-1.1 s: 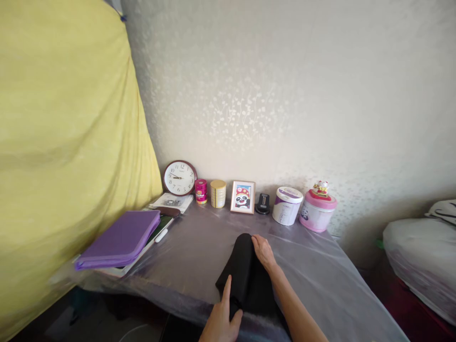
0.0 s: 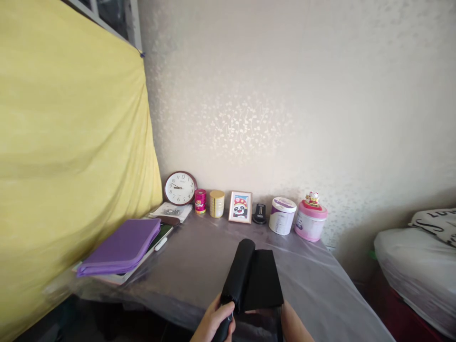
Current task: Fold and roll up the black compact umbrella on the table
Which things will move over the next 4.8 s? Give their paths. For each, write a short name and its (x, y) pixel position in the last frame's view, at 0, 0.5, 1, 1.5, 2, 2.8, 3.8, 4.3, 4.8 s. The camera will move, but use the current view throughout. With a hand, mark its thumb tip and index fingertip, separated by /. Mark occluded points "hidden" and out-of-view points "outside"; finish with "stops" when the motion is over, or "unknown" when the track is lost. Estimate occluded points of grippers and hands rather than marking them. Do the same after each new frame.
left hand: (234, 300)/(235, 305) (241, 309)/(234, 293) (242, 311)/(233, 289) (243, 312)/(232, 288) (242, 315)/(230, 288) (239, 317)/(227, 283) stops

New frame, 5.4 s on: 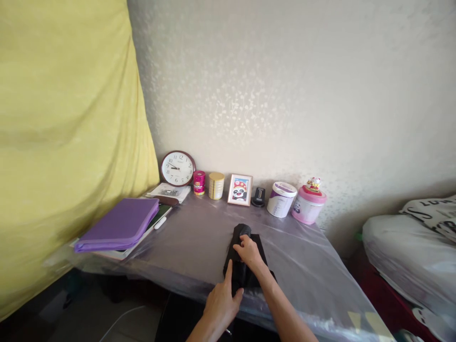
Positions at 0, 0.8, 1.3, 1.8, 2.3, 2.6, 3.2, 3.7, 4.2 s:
right hand: (236, 246)/(237, 240) (235, 252)/(229, 252) (236, 234)/(230, 237) (266, 231)/(261, 235) (257, 243)/(256, 244) (253, 243)/(253, 241) (249, 242)/(248, 239) (247, 242)/(246, 236) (243, 241)/(251, 237)

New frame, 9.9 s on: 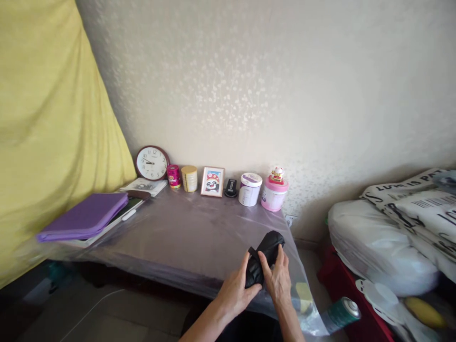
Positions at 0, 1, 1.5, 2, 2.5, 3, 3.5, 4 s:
black compact umbrella: (262, 257) (266, 261) (266, 264) (260, 268) (260, 262) (261, 262) (261, 265) (253, 257)
left hand: (257, 287)/(248, 252) (257, 291)/(260, 266) (255, 293)/(254, 266) (241, 302)/(246, 265) (240, 289)/(247, 259) (240, 291)/(247, 261) (243, 289)/(244, 260) (232, 287)/(236, 254)

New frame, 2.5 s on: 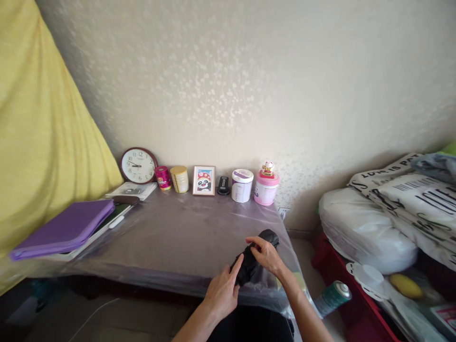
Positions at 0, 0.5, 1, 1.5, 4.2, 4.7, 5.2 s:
black compact umbrella: (254, 257) (254, 257) (255, 259) (247, 253) (245, 248) (256, 259) (260, 260)
left hand: (236, 285)/(241, 255) (235, 288)/(241, 257) (239, 286)/(238, 256) (227, 284)/(230, 252) (247, 274)/(245, 269) (247, 294)/(242, 269) (249, 294)/(246, 267)
right hand: (254, 249)/(246, 241) (266, 255)/(262, 253) (284, 257)/(282, 253) (285, 257)/(284, 255) (295, 267)/(293, 269) (300, 247)/(295, 246) (268, 219)/(263, 217)

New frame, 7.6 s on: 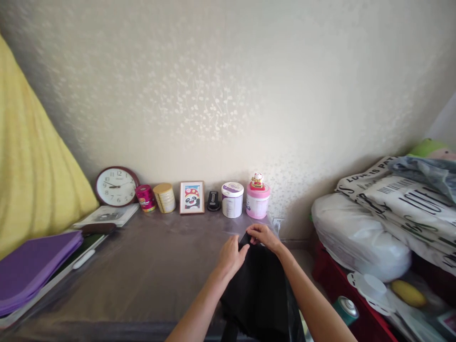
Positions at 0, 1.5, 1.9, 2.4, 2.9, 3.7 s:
black compact umbrella: (255, 285) (250, 290) (245, 279) stops
left hand: (245, 245)/(241, 239) (239, 340)/(231, 300) (230, 329)/(220, 288) (230, 336)/(226, 298) (235, 332)/(233, 286) (230, 334)/(235, 290)
right hand: (247, 231)/(247, 232) (244, 251)/(234, 254) (248, 236)/(242, 237) (228, 247)/(225, 250) (228, 250)/(224, 252) (243, 233)/(242, 234)

